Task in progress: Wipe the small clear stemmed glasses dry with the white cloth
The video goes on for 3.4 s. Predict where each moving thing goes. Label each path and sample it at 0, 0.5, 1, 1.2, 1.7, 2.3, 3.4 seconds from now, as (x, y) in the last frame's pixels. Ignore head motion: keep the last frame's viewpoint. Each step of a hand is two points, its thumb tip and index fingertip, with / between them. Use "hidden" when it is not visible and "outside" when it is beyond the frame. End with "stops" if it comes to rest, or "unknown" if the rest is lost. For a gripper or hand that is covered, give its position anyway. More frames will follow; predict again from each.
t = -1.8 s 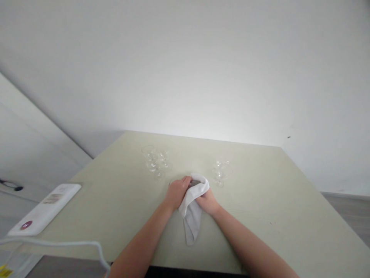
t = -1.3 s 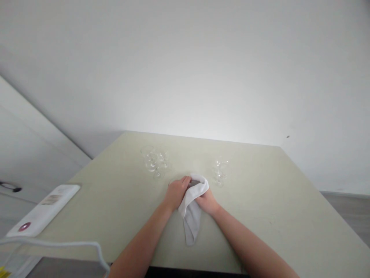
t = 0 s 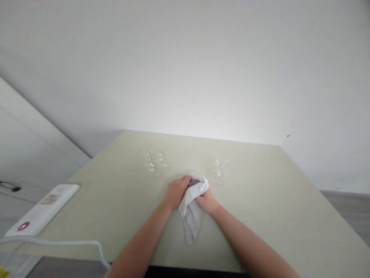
right hand: (190, 194)/(190, 181) (190, 194)/(190, 181) (189, 195)/(188, 183) (189, 195)/(188, 184) (190, 194)/(190, 180) (190, 194)/(189, 180) (195, 187)/(193, 185)

